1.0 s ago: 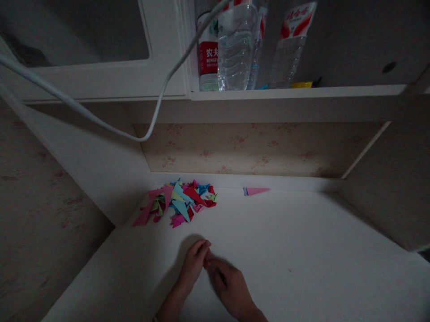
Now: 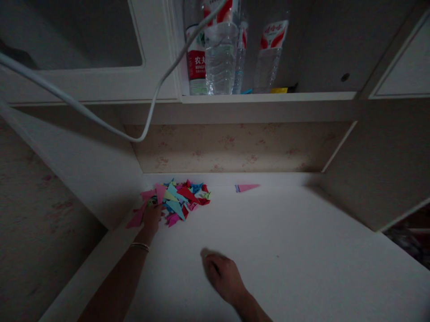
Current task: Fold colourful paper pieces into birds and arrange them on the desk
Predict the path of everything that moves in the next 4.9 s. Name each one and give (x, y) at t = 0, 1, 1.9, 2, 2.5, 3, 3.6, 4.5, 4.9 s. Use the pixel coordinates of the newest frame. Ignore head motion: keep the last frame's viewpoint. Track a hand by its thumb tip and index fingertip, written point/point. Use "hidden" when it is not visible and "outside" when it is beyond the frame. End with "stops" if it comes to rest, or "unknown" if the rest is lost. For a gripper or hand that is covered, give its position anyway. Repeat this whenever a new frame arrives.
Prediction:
pink folded paper triangle: (160, 193) (228, 232) (213, 248) stops
left hand: (164, 205)/(165, 205) (226, 258)/(229, 259) (210, 248)/(212, 253) (210, 248)/(211, 252) (212, 250)/(211, 252) stops
right hand: (210, 262)/(204, 267) (226, 243)/(223, 250) (222, 264)/(219, 261) (221, 268)/(217, 260) (226, 255)/(223, 263) (227, 254)/(224, 261) stops

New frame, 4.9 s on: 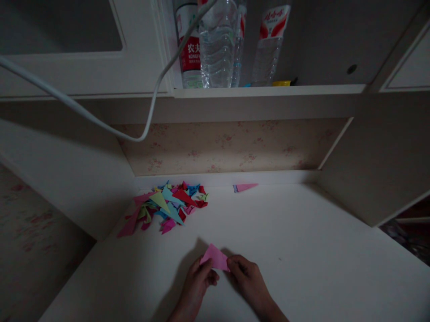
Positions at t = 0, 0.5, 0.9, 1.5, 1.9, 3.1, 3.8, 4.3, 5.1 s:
pink folded paper triangle: (216, 258) (217, 258) (216, 258) (216, 258) (216, 258) (244, 223) (247, 184) stops
left hand: (213, 260)/(213, 261) (213, 260)/(212, 255) (212, 259)/(212, 256) (212, 259)/(211, 255) (213, 260)/(212, 256) (237, 227)/(236, 232) (244, 188)/(241, 190) (243, 185)/(241, 190) (207, 250)/(203, 264)
right hand: (230, 260)/(227, 270) (229, 260)/(228, 271) (230, 260)/(227, 269) (230, 260)/(226, 269) (229, 259)/(226, 269) (289, 247)/(284, 246) (272, 240)/(270, 247) (271, 238)/(269, 248) (269, 244)/(268, 251)

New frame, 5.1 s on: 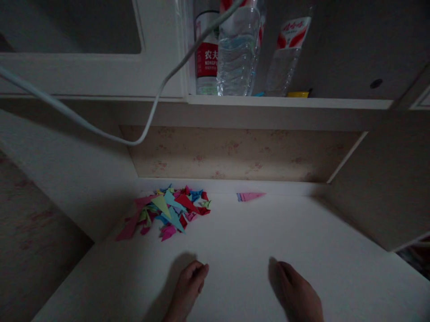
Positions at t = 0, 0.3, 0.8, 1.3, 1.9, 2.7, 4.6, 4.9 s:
red paper bird: (203, 211) (203, 211) (203, 211) (203, 211) (203, 211) (203, 211) (203, 211) (205, 221)
right hand: (276, 263)/(274, 269) (274, 266)/(274, 270) (276, 272)/(276, 271) (276, 273)/(276, 273) (275, 274)/(275, 272) (276, 274)/(275, 273) (210, 226)/(207, 225) unknown

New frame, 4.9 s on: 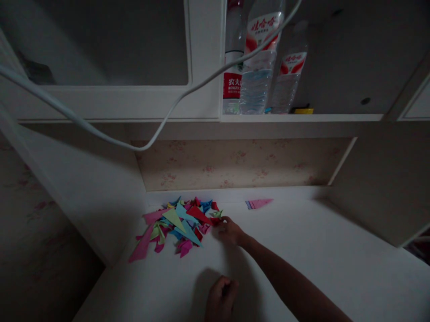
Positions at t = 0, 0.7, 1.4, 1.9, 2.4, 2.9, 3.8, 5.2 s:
red paper bird: (222, 233) (240, 270) (243, 282) (248, 281) (247, 281) (247, 281) (247, 284) (256, 219)
left hand: (237, 280)/(233, 294) (231, 274)/(231, 275) (237, 280)/(239, 288) (242, 284)/(244, 294) (241, 283)/(244, 292) (241, 284)/(243, 293) (244, 287)/(247, 294) (242, 286)/(245, 296)

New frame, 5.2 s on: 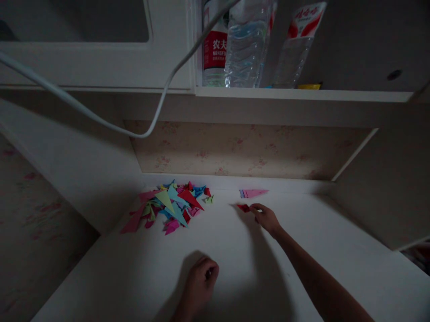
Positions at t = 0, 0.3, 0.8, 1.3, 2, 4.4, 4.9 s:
right hand: (251, 207)/(249, 209) (252, 202)/(250, 203) (253, 202)/(252, 203) (252, 202)/(252, 202) (256, 204)/(256, 203) (216, 269)/(213, 277) (218, 272)/(214, 277)

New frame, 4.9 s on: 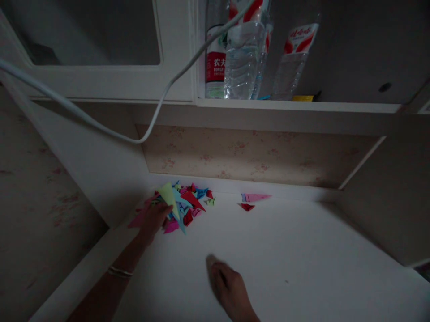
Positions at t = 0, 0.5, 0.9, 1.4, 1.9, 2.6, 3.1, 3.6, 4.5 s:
light green folded paper triangle: (169, 197) (218, 248) (215, 247) (215, 253) (214, 253) (220, 253) (222, 256) stops
left hand: (176, 210)/(174, 215) (220, 262)/(220, 265) (217, 261)/(220, 264) (205, 253)/(207, 255) (201, 250)/(203, 254) (209, 258)/(212, 263) (212, 260)/(214, 267) stops
right hand: (214, 270)/(210, 275) (227, 266)/(226, 257) (214, 278)/(215, 256) (226, 266)/(222, 275) (224, 268)/(220, 274) (234, 260)/(234, 254) (227, 263)/(222, 284) stops

